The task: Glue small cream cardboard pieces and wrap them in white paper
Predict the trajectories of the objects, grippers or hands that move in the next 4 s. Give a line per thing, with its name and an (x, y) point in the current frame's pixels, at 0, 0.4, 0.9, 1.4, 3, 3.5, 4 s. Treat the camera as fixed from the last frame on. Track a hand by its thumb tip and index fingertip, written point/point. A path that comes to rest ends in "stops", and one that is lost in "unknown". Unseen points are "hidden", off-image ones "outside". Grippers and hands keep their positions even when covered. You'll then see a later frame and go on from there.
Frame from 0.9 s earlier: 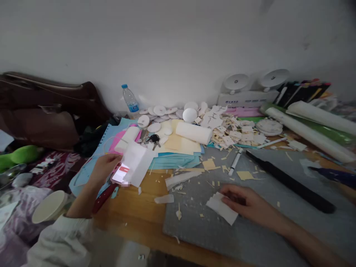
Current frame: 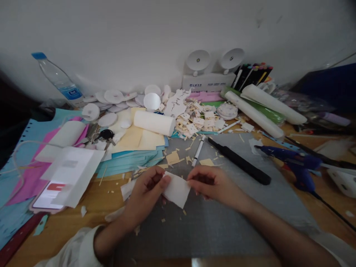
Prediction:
small white paper rectangle: (176, 190) (175, 192) (182, 194) (178, 193) (203, 204) stops
small cream cardboard piece: (207, 162) (206, 163) (210, 158) (182, 190) (201, 202) (197, 198) (193, 194)
blue hot glue gun: (292, 159) (292, 159) (292, 159) (292, 159) (292, 159) (299, 162) outside
left hand: (172, 177)/(167, 182) (170, 179)/(165, 176) (177, 186)/(174, 177) (176, 184)/(175, 175) (156, 217)/(161, 202) (211, 200)/(207, 198) (190, 184)/(190, 188)
right hand: (185, 182)/(189, 186) (209, 168)/(203, 163) (211, 156)/(207, 157) (182, 188)/(184, 184) (329, 196)/(338, 189) (286, 172)/(300, 176) (339, 159)/outside

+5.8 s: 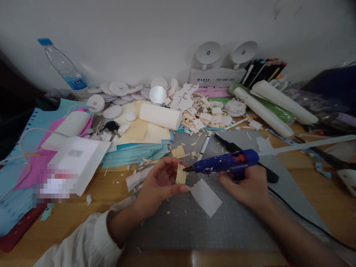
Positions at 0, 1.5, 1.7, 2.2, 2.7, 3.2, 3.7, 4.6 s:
left hand: (189, 191)/(181, 165) (189, 191)/(181, 165) (189, 191)/(181, 165) (189, 189)/(180, 164) (189, 191)/(182, 165) (188, 192)/(182, 164) (186, 187)/(182, 164) (183, 185)/(181, 163)
right hand: (223, 170)/(229, 178) (228, 168)/(242, 184) (228, 169)/(243, 185) (216, 169)/(232, 182) (222, 167)/(236, 182) (221, 167)/(231, 180) (224, 166)/(228, 171) (225, 167)/(225, 160)

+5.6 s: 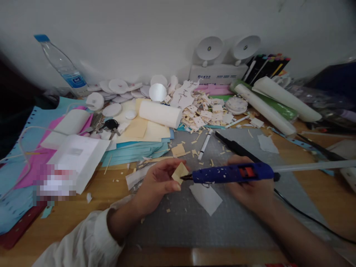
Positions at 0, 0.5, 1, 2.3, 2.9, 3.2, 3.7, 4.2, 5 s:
small cream cardboard piece: (180, 174) (184, 182) (184, 182) (183, 184) (182, 184) (181, 182) (181, 182) (180, 180) (179, 178)
blue hot glue gun: (235, 174) (237, 179) (238, 180) (243, 179) (240, 183) (242, 184) (242, 186) (245, 185) (259, 151)
left hand: (182, 188)/(183, 163) (186, 201)/(188, 170) (189, 203)/(189, 172) (183, 208)/(187, 173) (181, 208)/(186, 173) (180, 205)/(186, 172) (179, 204)/(185, 171) (179, 197)/(184, 167) (181, 194)/(183, 167)
right hand: (225, 172)/(225, 171) (220, 175)/(224, 176) (221, 177)/(224, 173) (217, 173)/(230, 172) (220, 179)/(223, 175) (223, 181)/(226, 176) (225, 182)/(228, 179) (227, 182)/(230, 176) (239, 161)/(247, 162)

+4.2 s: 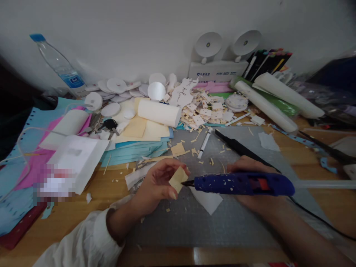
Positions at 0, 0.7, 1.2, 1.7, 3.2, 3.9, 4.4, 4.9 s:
small cream cardboard piece: (179, 179) (178, 177) (179, 177) (179, 179) (187, 183) (195, 198) (204, 175) (194, 187)
blue hot glue gun: (245, 185) (259, 149) (280, 153) (296, 155) stops
left hand: (178, 197)/(183, 167) (180, 194)/(182, 167) (178, 193)/(183, 168) (178, 192)/(184, 171) (189, 201)/(192, 171) (197, 213)/(204, 177) (177, 171)/(187, 169) (176, 165)/(178, 170)
right hand: (227, 181)/(230, 175) (240, 160)/(248, 160) unknown

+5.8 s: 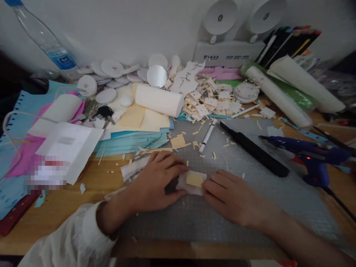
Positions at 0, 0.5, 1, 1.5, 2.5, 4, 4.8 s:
small white paper rectangle: (192, 183) (192, 183) (194, 184) (191, 183) (199, 190) (194, 199) (198, 190)
small cream cardboard piece: (195, 179) (194, 181) (195, 182) (193, 183) (201, 190) hidden hidden
left hand: (186, 195)/(193, 173) (185, 190)/(192, 182) (184, 191)/(193, 186) (171, 168)/(175, 159) (192, 188)/(185, 185) (193, 196)/(197, 199) (194, 195)/(196, 193)
right hand: (204, 194)/(207, 201) (203, 194)/(206, 201) (208, 177)/(205, 177) (206, 178)/(205, 180) (208, 197)/(205, 181) (208, 200)/(203, 201) (202, 196)/(206, 196)

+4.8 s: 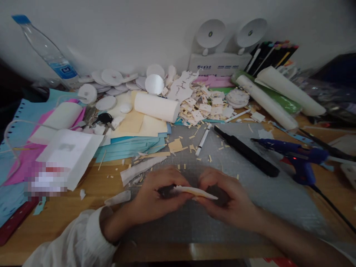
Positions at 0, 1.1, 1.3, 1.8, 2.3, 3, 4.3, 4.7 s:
small white paper rectangle: (195, 192) (224, 152) (219, 153) (216, 157) stops
small cream cardboard piece: hidden (226, 152) (222, 153) (217, 157) stops
left hand: (192, 195)/(193, 194) (156, 218)/(166, 205) (161, 201)/(165, 198) (112, 192)/(116, 192) unknown
right hand: (199, 197)/(202, 197) (232, 153)/(232, 148) (228, 154)/(227, 150) (221, 155)/(220, 153) (217, 156)/(217, 155) stops

